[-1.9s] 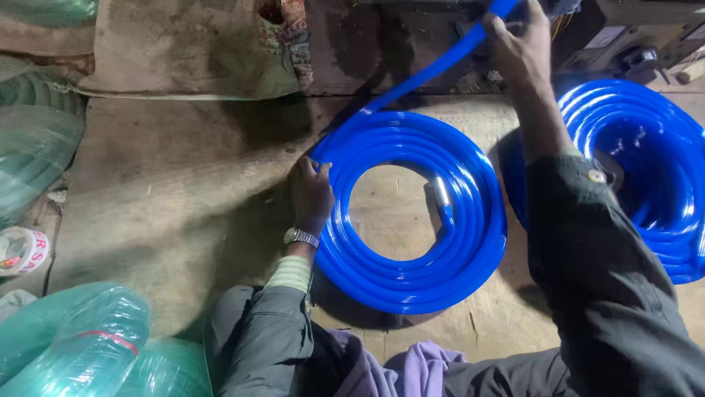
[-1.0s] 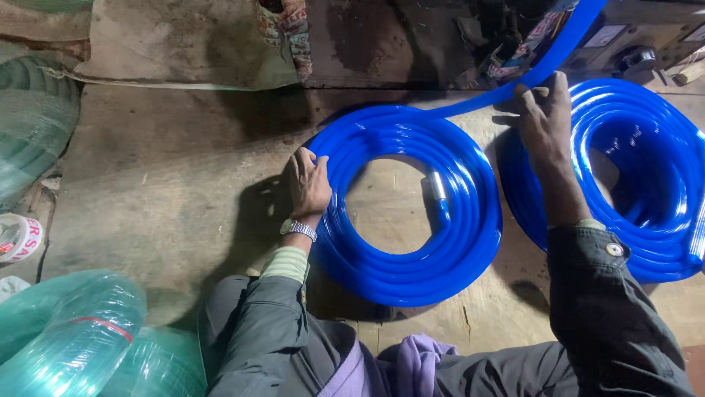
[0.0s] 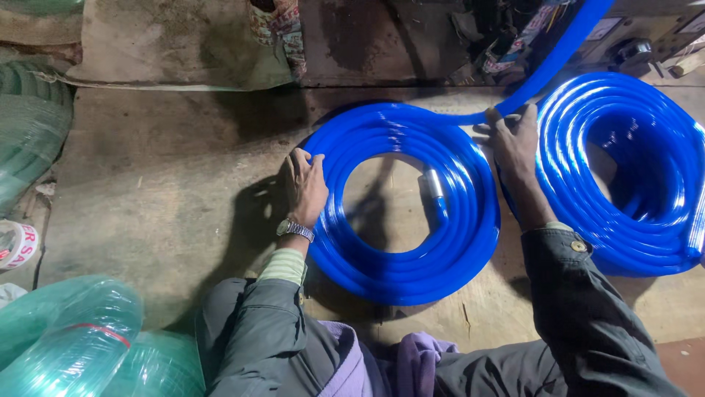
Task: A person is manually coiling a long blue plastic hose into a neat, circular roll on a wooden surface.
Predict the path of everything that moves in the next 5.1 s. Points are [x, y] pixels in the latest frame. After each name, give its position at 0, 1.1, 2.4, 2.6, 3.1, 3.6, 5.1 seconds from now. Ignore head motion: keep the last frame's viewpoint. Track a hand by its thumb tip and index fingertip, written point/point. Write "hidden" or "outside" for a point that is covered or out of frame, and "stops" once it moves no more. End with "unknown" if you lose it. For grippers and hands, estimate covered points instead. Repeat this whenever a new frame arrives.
left hand: [316, 173]/[321, 160] [315, 176]/[321, 160] [304, 177]/[313, 160] [323, 205]/[323, 189] [319, 212]/[316, 191] [315, 212]/[319, 199] [333, 241]/[316, 213]
right hand: [487, 104]/[504, 108] [490, 132]/[497, 128] [536, 134]/[544, 132] [545, 150]/[556, 145] [528, 180]/[546, 175] [507, 200]/[527, 193] [486, 216]/[503, 208]

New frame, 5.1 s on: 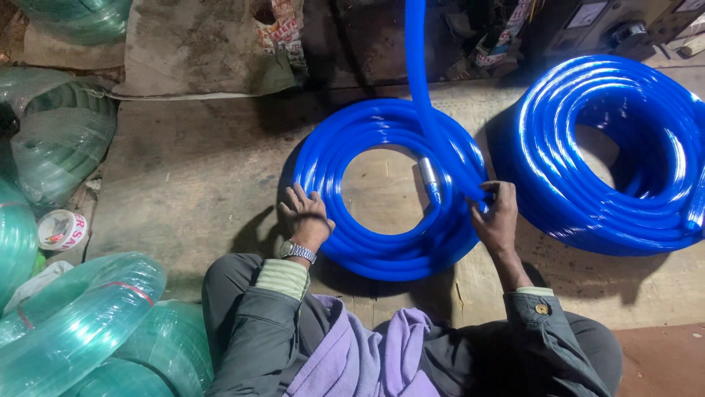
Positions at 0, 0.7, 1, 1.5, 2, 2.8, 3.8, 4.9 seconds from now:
left hand: [328, 224]/[313, 200] [391, 99]/[373, 77] [399, 151]/[401, 140] [367, 192]/[383, 201] [365, 189]/[380, 194] [362, 172]/[369, 187] [360, 177]/[364, 197] [335, 165]/[334, 165]
right hand: [470, 198]/[485, 189] [469, 205]/[476, 193] [472, 206]/[481, 186] [484, 182]/[484, 182] [469, 182]/[485, 180] [463, 195]/[478, 187] [461, 194]/[475, 181] [425, 254]/[422, 245]

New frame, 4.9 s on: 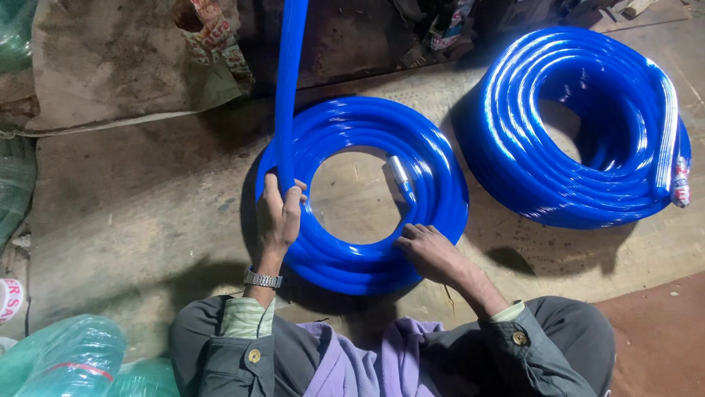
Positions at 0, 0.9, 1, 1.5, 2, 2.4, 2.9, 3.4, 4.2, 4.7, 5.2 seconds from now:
blue hose with a silver metal end: [358, 122] [352, 125] [351, 126] [352, 127] [351, 126] [349, 127] [346, 127] [344, 127] [344, 128] [348, 130] [336, 133]
left hand: [297, 187]/[297, 186] [275, 164]/[263, 161] [276, 163]/[275, 165] [285, 165]/[283, 164] [285, 165]/[283, 162] [289, 170]/[286, 166] [295, 180]/[282, 167] [295, 185]/[282, 168] [295, 188]/[282, 172] [295, 189]/[296, 170] [290, 190]/[291, 173]
right hand: [408, 260]/[404, 251] [407, 261]/[405, 257] [409, 263]/[406, 259] [392, 272]/[394, 262] [373, 276]/[377, 267] [369, 277]/[375, 267] [330, 270]/[327, 250] [326, 267]/[323, 253] [303, 252]/[300, 235] [361, 83]/[364, 70] [376, 16]/[384, 9]

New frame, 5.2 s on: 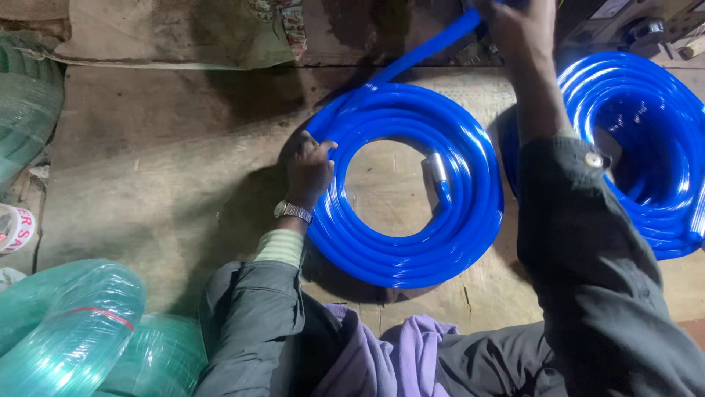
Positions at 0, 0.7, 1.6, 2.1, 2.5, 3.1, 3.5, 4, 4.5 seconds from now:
blue hose with a silver metal end: [395, 112] [398, 112] [398, 112] [397, 111] [396, 112] [395, 111] [401, 111] [409, 112] [410, 109]
left hand: [329, 163]/[333, 146] [325, 162]/[334, 149] [329, 163]/[331, 148] [329, 162]/[333, 147] [327, 161]/[331, 147] [312, 158]/[320, 145] [334, 192]/[330, 178] [326, 194]/[325, 174] [320, 188]/[322, 167]
right hand: outside [515, 76]/[528, 65] [489, 108]/[506, 102] [478, 117]/[501, 118] [476, 123]/[497, 129] [481, 135]/[499, 131] [530, 134]/[547, 120] [515, 161]/[533, 165] [500, 173]/[520, 174]

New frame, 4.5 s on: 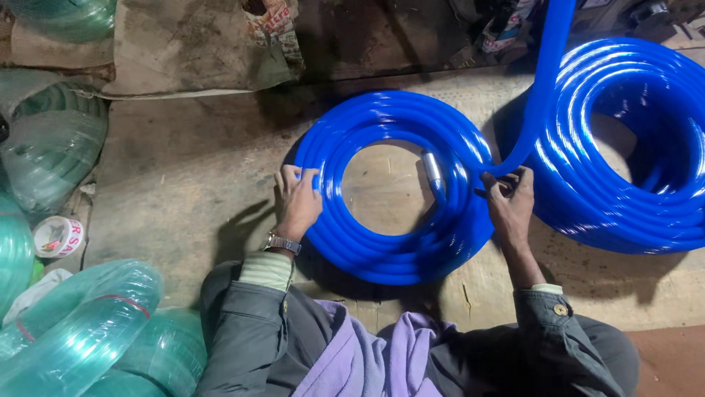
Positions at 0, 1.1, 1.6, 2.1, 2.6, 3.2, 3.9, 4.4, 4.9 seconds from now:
left hand: [314, 194]/[316, 175] [322, 200]/[317, 182] [323, 199]/[322, 177] [331, 217]/[321, 185] [383, 194]/[379, 151] [352, 186]/[356, 176] [356, 179]/[358, 170] [345, 175]/[352, 173] [343, 175]/[350, 170]
right hand: [481, 170]/[505, 170] [481, 185]/[500, 178] [489, 184]/[506, 172] [480, 192]/[497, 173] [481, 188]/[496, 167] [480, 175]/[479, 177] [466, 186]/[484, 180] [460, 194]/[475, 186] [462, 195]/[474, 185]

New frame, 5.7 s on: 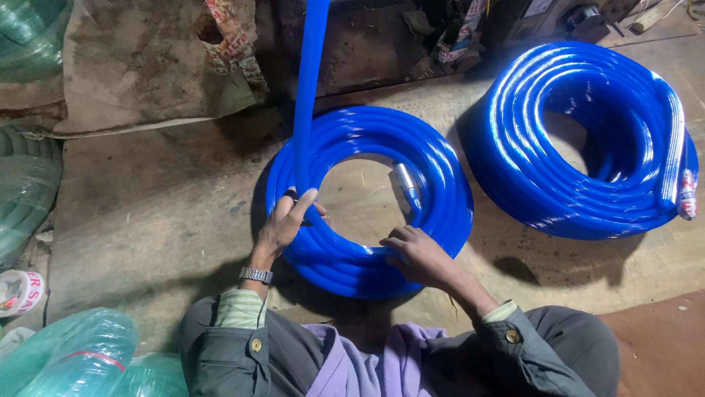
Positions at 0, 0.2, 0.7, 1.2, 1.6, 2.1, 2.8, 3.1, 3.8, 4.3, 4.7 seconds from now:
blue hose with a silver metal end: [365, 131] [365, 131] [367, 131] [368, 132] [365, 132] [363, 132] [359, 132] [358, 133] [357, 135] [360, 136] [351, 136]
left hand: [320, 190]/[316, 196] [305, 199]/[303, 181] [303, 180]/[298, 181] [299, 177]/[294, 180] [307, 183]/[291, 174] [305, 187]/[293, 179] [307, 193]/[297, 177] [308, 195]/[299, 179] [307, 196]/[301, 180] [305, 199]/[301, 177] [303, 198]/[308, 179]
right hand: [388, 262]/[385, 247] [400, 254]/[393, 248] [404, 256]/[398, 254] [408, 259]/[395, 253] [406, 264]/[403, 259] [365, 267]/[363, 254] [385, 270]/[390, 262] [356, 270]/[359, 259] [327, 262]/[327, 242] [357, 193]/[351, 184] outside

